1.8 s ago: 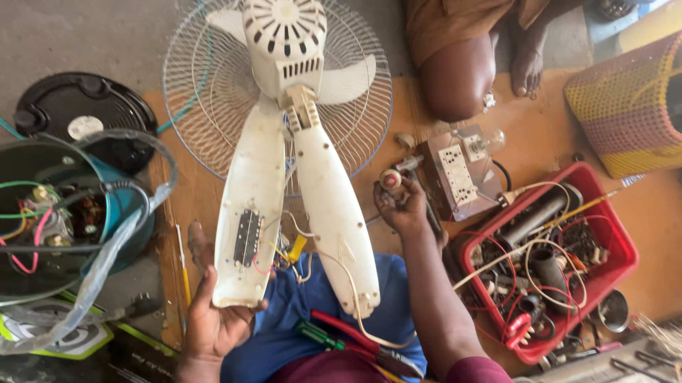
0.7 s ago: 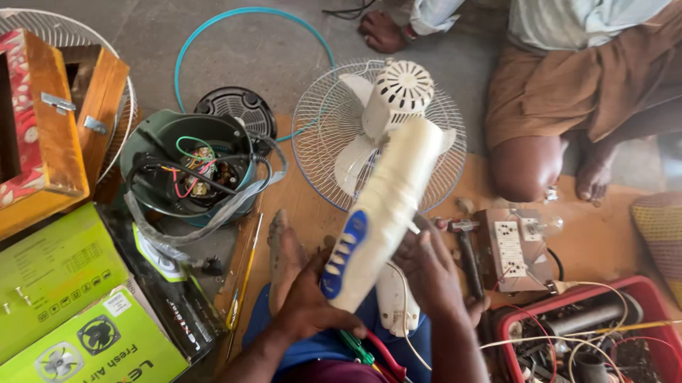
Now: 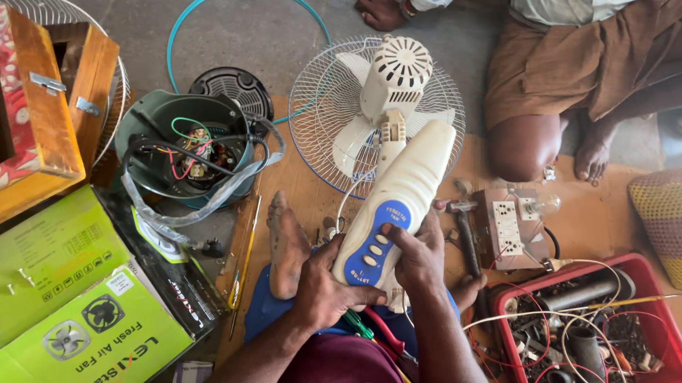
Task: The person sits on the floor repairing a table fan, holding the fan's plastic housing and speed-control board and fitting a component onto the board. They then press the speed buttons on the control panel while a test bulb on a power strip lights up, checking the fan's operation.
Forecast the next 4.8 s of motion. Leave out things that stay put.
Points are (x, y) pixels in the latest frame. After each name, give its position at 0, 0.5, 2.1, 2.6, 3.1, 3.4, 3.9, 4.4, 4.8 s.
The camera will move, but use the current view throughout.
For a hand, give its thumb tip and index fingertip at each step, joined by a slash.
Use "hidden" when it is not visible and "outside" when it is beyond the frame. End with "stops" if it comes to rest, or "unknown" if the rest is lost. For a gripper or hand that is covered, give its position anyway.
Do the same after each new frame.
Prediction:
white fan housing cover with blue button panel: (399, 204) (396, 210) (355, 215) (352, 209) (350, 203) (347, 209) (356, 213) (383, 218) (385, 215)
left hand: (385, 300)/(366, 246) (373, 271)/(365, 246) unknown
right hand: (387, 227)/(398, 197) (411, 227)/(400, 198) (349, 261)/(371, 203) unknown

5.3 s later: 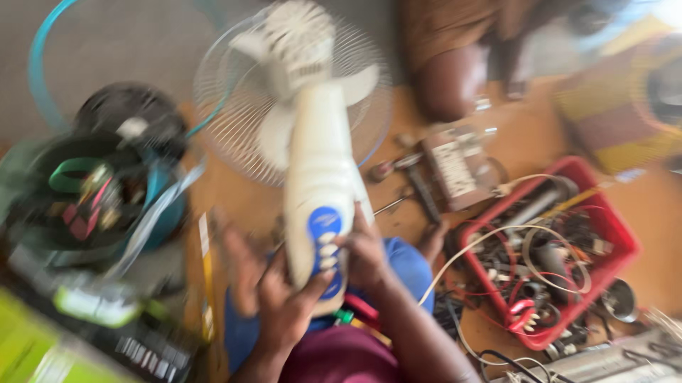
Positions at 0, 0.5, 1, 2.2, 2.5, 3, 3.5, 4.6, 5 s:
white fan housing cover with blue button panel: (320, 200) (301, 205) (295, 202) stops
left hand: (329, 274)/(312, 240) (305, 278)/(291, 236) (298, 275)/(287, 234) (300, 276)/(290, 233) (299, 277)/(284, 230) unknown
right hand: (334, 241)/(336, 193) (322, 238)/(317, 192) (305, 237)/(314, 194) (304, 235)/(314, 196) (317, 237)/(313, 195) (299, 241)/(311, 199) (298, 243)/(309, 203) (307, 236)/(309, 200) (298, 242)/(309, 200)

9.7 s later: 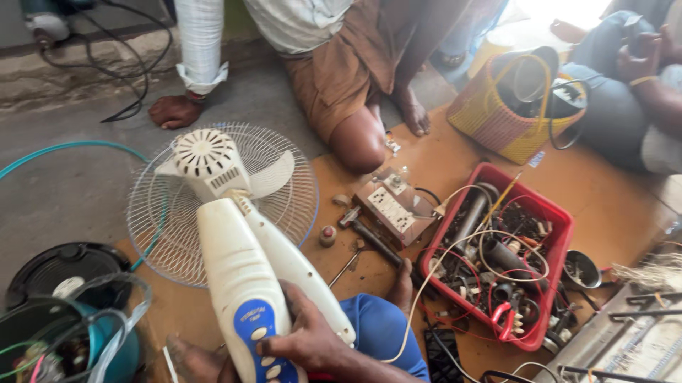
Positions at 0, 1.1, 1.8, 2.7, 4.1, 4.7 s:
white fan housing cover with blue button panel: (244, 296) (249, 298) (244, 301) (248, 300) (267, 289) (291, 281)
left hand: (275, 370)/(273, 322) (278, 375)/(271, 326) (273, 380)/(269, 329) (277, 379)/(259, 330) (292, 365)/(271, 321) (247, 370)/(241, 318)
right hand: (263, 347)/(266, 284) (263, 332)/(268, 289) (269, 348)/(264, 288) (268, 346)/(268, 288) (279, 339)/(279, 280) (327, 278)/(298, 285)

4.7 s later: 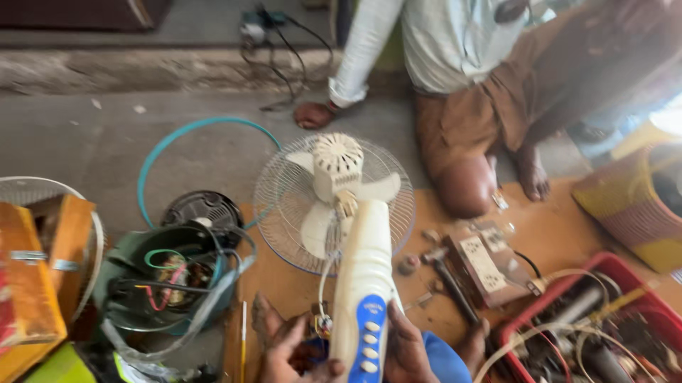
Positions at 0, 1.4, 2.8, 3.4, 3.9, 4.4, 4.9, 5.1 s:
white fan housing cover with blue button panel: (362, 293) (381, 289) (359, 288) (349, 285) (344, 285) (343, 290) (334, 281) (332, 284)
left hand: (303, 354)/(309, 306) outside/(320, 340) (355, 368)/(335, 334) (344, 356)/(334, 317) (336, 360)/(338, 321) (338, 367)/(332, 327) (333, 356)/(332, 319) (330, 355)/(326, 320)
right hand: (395, 304)/(364, 299) (418, 303)/(391, 287) (358, 343)/(368, 286) (349, 351)/(366, 283) (353, 355)/(359, 286) (345, 351)/(358, 288) (355, 350)/(352, 283) (336, 347)/(352, 282)

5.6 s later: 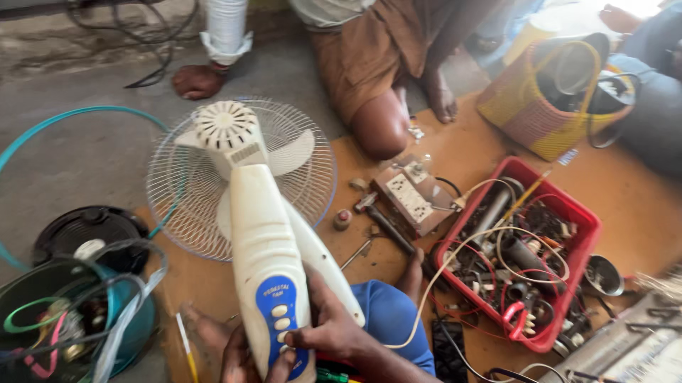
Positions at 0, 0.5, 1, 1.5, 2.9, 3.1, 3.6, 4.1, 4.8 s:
white fan housing cover with blue button panel: (267, 271) (279, 258) (292, 262) (305, 252) (302, 248) (300, 246) (297, 251) (304, 251) (296, 253)
left hand: (283, 341)/(265, 312) (284, 330)/(263, 298) (309, 343)/(278, 309) (315, 349)/(279, 308) (321, 334)/(283, 300) (319, 330)/(280, 300) (317, 339)/(277, 305) (319, 344)/(279, 305) (318, 339)/(280, 305)
right hand: (289, 341)/(288, 266) (291, 318)/(297, 258) (325, 329)/(310, 256) (323, 325)/(309, 257) (321, 311)/(316, 248) (339, 302)/(317, 251) (336, 298)/(311, 253) (329, 282)/(312, 258) (338, 283)/(308, 258)

